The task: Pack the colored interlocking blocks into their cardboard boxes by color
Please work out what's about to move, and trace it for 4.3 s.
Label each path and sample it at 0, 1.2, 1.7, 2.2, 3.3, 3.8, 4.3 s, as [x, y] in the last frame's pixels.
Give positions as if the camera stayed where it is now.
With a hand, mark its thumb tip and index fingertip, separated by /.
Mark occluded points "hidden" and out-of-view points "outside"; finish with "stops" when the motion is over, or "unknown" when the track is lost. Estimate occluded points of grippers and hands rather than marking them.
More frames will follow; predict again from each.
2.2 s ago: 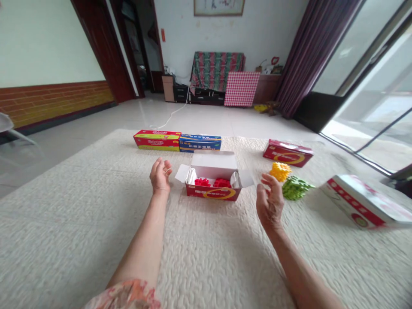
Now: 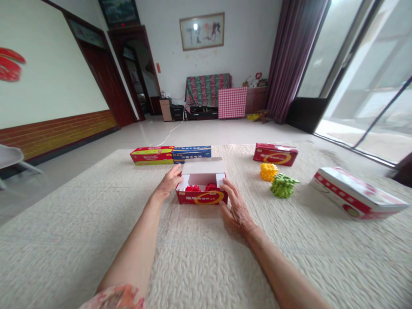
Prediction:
left hand: [184, 180]/[183, 165] [176, 187]/[182, 175] [183, 188]/[185, 182] [180, 183]/[185, 182] [181, 185]/[184, 185] [186, 185]/[190, 184] [190, 186]/[197, 185]
right hand: [223, 202]/[219, 187] [225, 197]/[224, 180] [224, 197]/[223, 183] [224, 198]/[223, 185] [223, 199]/[224, 186] [224, 198]/[222, 184] [221, 202]/[215, 185]

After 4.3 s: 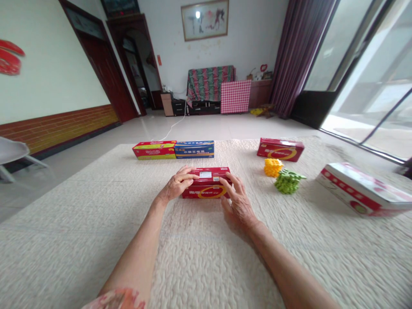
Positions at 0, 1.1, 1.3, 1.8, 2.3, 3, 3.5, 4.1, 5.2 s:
red cardboard box: [206, 184] [212, 180] [227, 165] [234, 156] [235, 150] stops
red cardboard box: [281, 149] [281, 149] [281, 149] [281, 149] [281, 149] [281, 149] [281, 149] [278, 150] [216, 180]
left hand: [193, 181]/[200, 180] [192, 172]/[192, 179] [205, 165]/[208, 166] [218, 164]/[217, 164] [220, 158]/[220, 161] [222, 170]/[225, 170] [232, 176]/[238, 177] [239, 167]/[244, 168] [199, 162]/[199, 158]
right hand: [225, 197]/[218, 180] [234, 190]/[234, 184] [244, 176]/[247, 170] [240, 168]/[238, 165] [238, 163]/[236, 160] [238, 179]/[234, 177] [256, 166]/[249, 161] [276, 153]/[276, 138] [226, 186]/[222, 165]

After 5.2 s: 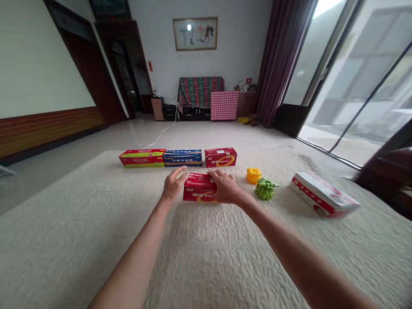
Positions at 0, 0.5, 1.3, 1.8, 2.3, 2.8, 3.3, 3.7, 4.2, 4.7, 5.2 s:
red cardboard box: [202, 189] [202, 198] [203, 198] [203, 197] [203, 198] [203, 198] [203, 199] [205, 200] [205, 204] stops
left hand: [186, 172]/[186, 167] [191, 197]/[192, 185] [190, 198]/[195, 185] [191, 196]/[193, 183] [190, 195]/[193, 183] [188, 195]/[193, 182] [187, 193]/[193, 182] [187, 183]/[189, 183] [186, 182]/[188, 178] [190, 192]/[189, 179] [177, 188]/[180, 184]
right hand: [210, 194]/[207, 175] [219, 192]/[217, 181] [221, 199]/[215, 182] [220, 197]/[216, 181] [220, 197]/[215, 180] [219, 195]/[214, 191] [219, 186]/[217, 184] [227, 177]/[222, 180] [224, 182]/[224, 182] [219, 192]/[221, 184] [234, 193]/[234, 192]

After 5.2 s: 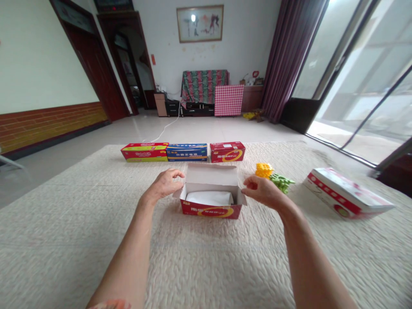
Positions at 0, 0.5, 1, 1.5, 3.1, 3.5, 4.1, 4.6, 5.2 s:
red cardboard box: [211, 202] [211, 201] [206, 201] [206, 199] [209, 201] [209, 199] [207, 194] stops
green triangular block: hidden hidden hidden hidden hidden hidden [279, 174] [277, 177] [251, 191]
left hand: [181, 183]/[184, 179] [194, 186]/[202, 182] [192, 187]/[201, 183] [188, 186]/[200, 183] [188, 186]/[200, 183] [189, 185]/[201, 183] [191, 180]/[199, 179] [188, 165]/[189, 164] [180, 161]/[180, 160]
right hand: [244, 191]/[244, 189] [239, 190]/[237, 189] [219, 187]/[213, 191] [200, 207]/[209, 209] [224, 197]/[221, 198] [223, 201]/[220, 199] [273, 171]/[270, 167] [271, 180]/[275, 175] [246, 197]/[246, 185]

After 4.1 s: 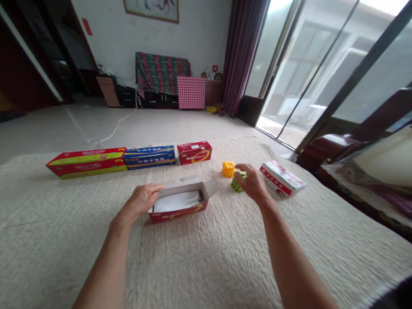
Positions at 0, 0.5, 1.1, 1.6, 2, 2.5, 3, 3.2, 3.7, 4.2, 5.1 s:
green triangular block: [241, 174] [240, 175] [220, 192] [220, 196] stops
green square interlocking blocks: hidden hidden [241, 176] [241, 176] [239, 177] [190, 182] [186, 189] [181, 189] [163, 192] [160, 194] [160, 199]
left hand: [159, 193]/[168, 189] [153, 177]/[155, 174] [143, 173]/[143, 171] [149, 175]/[148, 171] [150, 174]/[149, 170] [160, 180]/[165, 177] [162, 179]/[166, 179] [164, 183]/[166, 181] [161, 181]/[166, 182] stops
right hand: [236, 173]/[233, 169] [235, 178]/[237, 172] [216, 198]/[215, 187] [240, 180]/[241, 171] [240, 181]/[241, 175] [193, 190]/[188, 179] [190, 195]/[186, 187] [184, 197]/[179, 188] [166, 202]/[161, 192] [171, 188]/[167, 190] [167, 197]/[167, 207]

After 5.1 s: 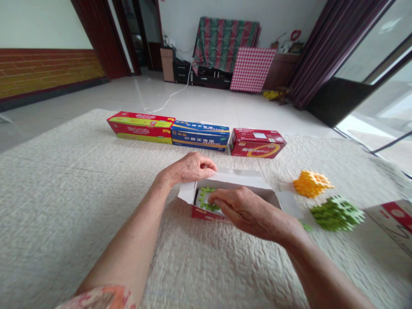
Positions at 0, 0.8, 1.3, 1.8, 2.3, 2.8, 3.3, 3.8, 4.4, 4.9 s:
green square interlocking blocks: [341, 209] [341, 209] [342, 209] [300, 211] [292, 219] [337, 229] [255, 199] [249, 206] stops
right hand: [220, 202]/[219, 218] [391, 210]/[385, 198] [345, 214]/[345, 206] [296, 218]/[299, 208] [308, 237]/[285, 210] [338, 244]/[318, 219] [256, 212]/[249, 197] [259, 215]/[251, 199] [373, 231]/[338, 198] [356, 226]/[330, 202]

